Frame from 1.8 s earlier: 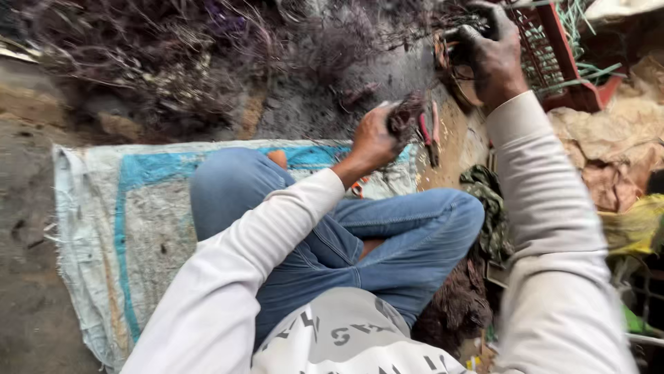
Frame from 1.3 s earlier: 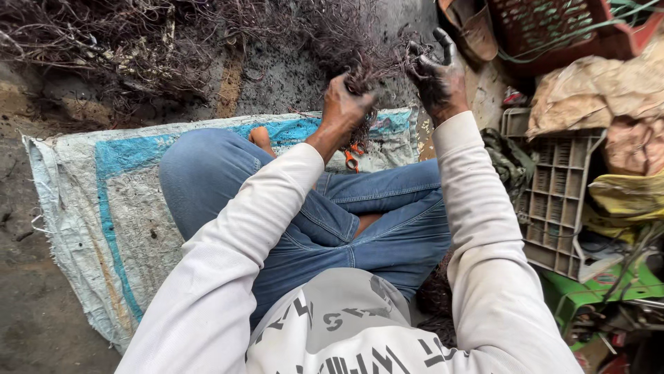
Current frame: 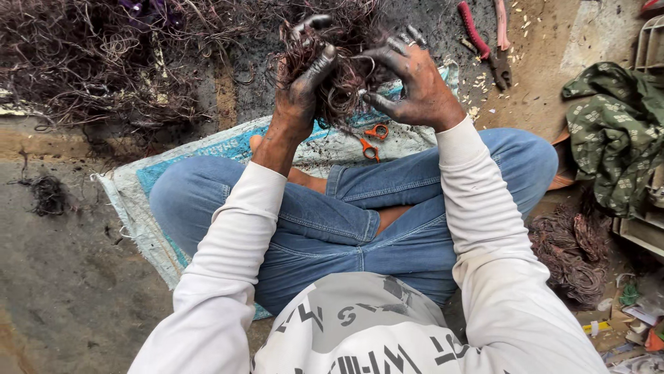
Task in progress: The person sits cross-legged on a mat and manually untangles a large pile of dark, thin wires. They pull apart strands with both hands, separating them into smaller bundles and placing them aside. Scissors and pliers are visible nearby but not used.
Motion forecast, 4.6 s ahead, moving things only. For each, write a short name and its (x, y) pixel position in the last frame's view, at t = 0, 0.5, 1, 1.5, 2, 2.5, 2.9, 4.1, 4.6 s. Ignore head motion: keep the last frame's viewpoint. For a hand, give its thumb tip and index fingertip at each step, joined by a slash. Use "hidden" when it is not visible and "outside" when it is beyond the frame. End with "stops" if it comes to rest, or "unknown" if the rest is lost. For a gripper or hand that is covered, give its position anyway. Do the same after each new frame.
bundle of dark copper wires: (327, 75) (314, 80) (317, 76) (308, 85) (335, 77) (334, 79) (326, 79) (326, 80) (335, 81)
left hand: (328, 52)/(329, 24) (318, 62)/(323, 53) (326, 63)/(321, 40) (325, 80)/(327, 67) (359, 77)/(359, 74) (358, 76)/(353, 71) (349, 69)/(348, 61) (348, 76)/(348, 57) (361, 79)/(352, 73)
right hand: (366, 94)/(364, 61) (407, 52)/(398, 54) (421, 34)/(421, 25) (396, 44)/(400, 39) (390, 37)/(396, 35) (383, 43)/(381, 52) (385, 40)/(406, 10) (374, 60)/(375, 56) (372, 60)/(376, 32)

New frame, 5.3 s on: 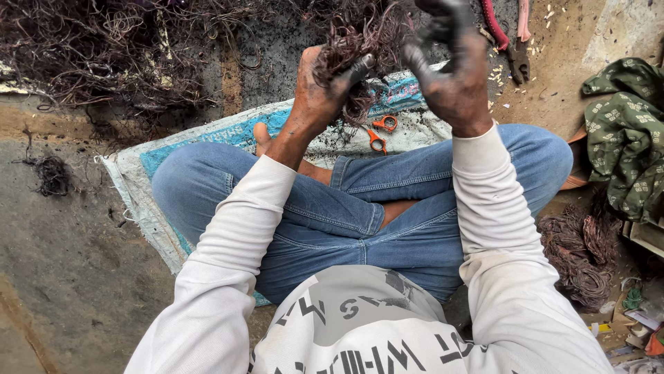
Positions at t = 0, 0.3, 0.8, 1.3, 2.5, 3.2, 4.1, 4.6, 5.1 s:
bundle of dark copper wires: (349, 64) (342, 72) (333, 63) (319, 57) (347, 69) (351, 68) (340, 65) (338, 63) (332, 60)
left hand: (364, 64)/(362, 68) (356, 68)/(362, 78) (347, 59)/(350, 40) (344, 49)/(333, 36) (359, 78)/(340, 45) (367, 72)/(361, 64) (370, 59)/(365, 54) (366, 56)/(359, 53) (360, 50)/(358, 48)
right hand: (405, 45)/(421, 6) (389, 52)/(394, 21) (385, 61)/(392, 42) (383, 68)/(376, 56) (416, 36)/(416, 19) (417, 27)/(413, 23) (393, 54)/(395, 49) (392, 48)/(398, 45) (399, 63)/(409, 15)

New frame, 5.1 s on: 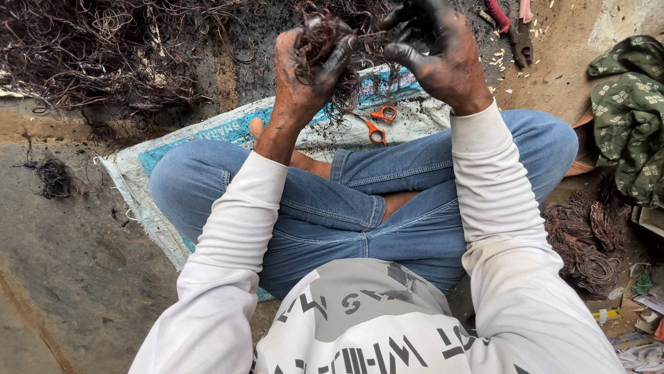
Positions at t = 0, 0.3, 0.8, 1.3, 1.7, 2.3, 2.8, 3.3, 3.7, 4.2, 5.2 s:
bundle of dark copper wires: (324, 54) (316, 50) (335, 55) outside outside outside outside outside outside outside outside
left hand: (351, 42)/(350, 41) (351, 51)/(343, 42) (362, 49)/(354, 43) outside outside outside outside outside outside outside outside
right hand: (391, 53)/(399, 3) (405, 19)/(403, 22) (382, 37)/(389, 30) outside outside outside outside outside outside outside (393, 3)/outside

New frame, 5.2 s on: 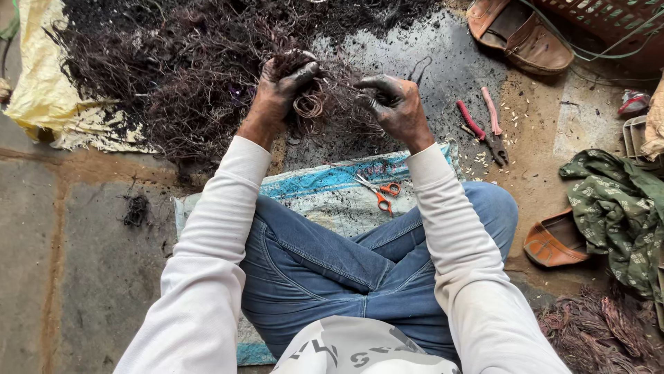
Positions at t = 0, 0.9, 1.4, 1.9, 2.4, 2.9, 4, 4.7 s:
left hand: (311, 70)/(309, 65) (325, 75)/(322, 64) (322, 72)/(315, 60) (322, 74)/(310, 60) (318, 72)/(306, 55) (327, 70)/(322, 65) (322, 66)/(322, 64) (315, 65)/(315, 63)
right hand: (355, 102)/(358, 89) (372, 86)/(373, 89) (365, 95)/(365, 74) (360, 97)/(374, 78) (378, 91)/(390, 58) (367, 124)/(364, 75) (373, 97)/(374, 92) (370, 102)/(373, 85)

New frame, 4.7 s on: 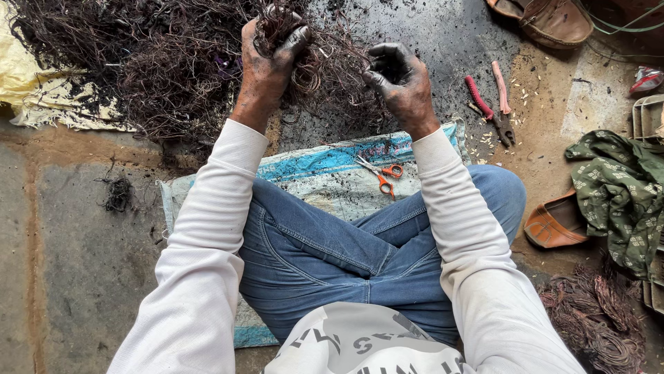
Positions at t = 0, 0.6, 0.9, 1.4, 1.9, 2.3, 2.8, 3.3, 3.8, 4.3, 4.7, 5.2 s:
bundle of dark copper wires: (285, 44) (288, 42) (287, 40) (293, 42) (296, 42) (292, 39) (296, 44) (296, 57) (319, 68) (325, 72) (311, 64) (298, 52)
left hand: (305, 32)/(305, 30) (307, 34)/(302, 27) (303, 32)/(297, 23) (309, 36)/(305, 33) (309, 32)/(310, 35) (304, 32)/(291, 20) (302, 34)/(304, 36) (311, 43)/(311, 33) (331, 58)/(337, 46) (344, 67)/(345, 58) (329, 58)/(327, 50) (313, 45)/(313, 37)
right hand: (368, 74)/(371, 55) (381, 56)/(379, 50) (382, 58)/(385, 44) (400, 51)/(384, 50) (398, 54)/(407, 44) (378, 56)/(381, 46) (406, 47)/(412, 44) (390, 51)/(388, 49) (389, 52)/(389, 43) (394, 58)/(384, 54) (416, 36)/(418, 20) (368, 75)/(364, 76)

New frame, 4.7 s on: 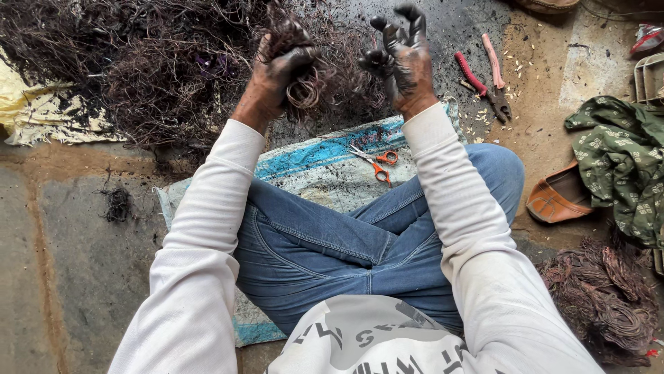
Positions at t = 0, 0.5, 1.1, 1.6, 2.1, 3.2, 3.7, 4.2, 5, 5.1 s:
bundle of dark copper wires: (294, 60) (279, 49) (274, 51) (282, 55) (301, 52) (294, 52) (307, 52) (313, 64) (325, 40) (330, 36)
left hand: (311, 53)/(309, 44) (292, 41)/(293, 33) (288, 41)/(285, 30) (292, 46)/(292, 43) (303, 47)/(306, 18) (300, 50)/(295, 20) (303, 56)/(296, 10) (307, 36)/(301, 20) (283, 36)/(282, 18) (304, 43)/(272, 11)
right hand: (397, 21)/(398, 5) (353, 66)/(349, 67) (362, 48)/(376, 52) (344, 63)/(344, 65) (354, 52)/(348, 46) (317, 92)/(324, 52) (324, 84)/(343, 37) (319, 90)/(327, 51) (353, 68)/(343, 55) (365, 64)/(348, 51)

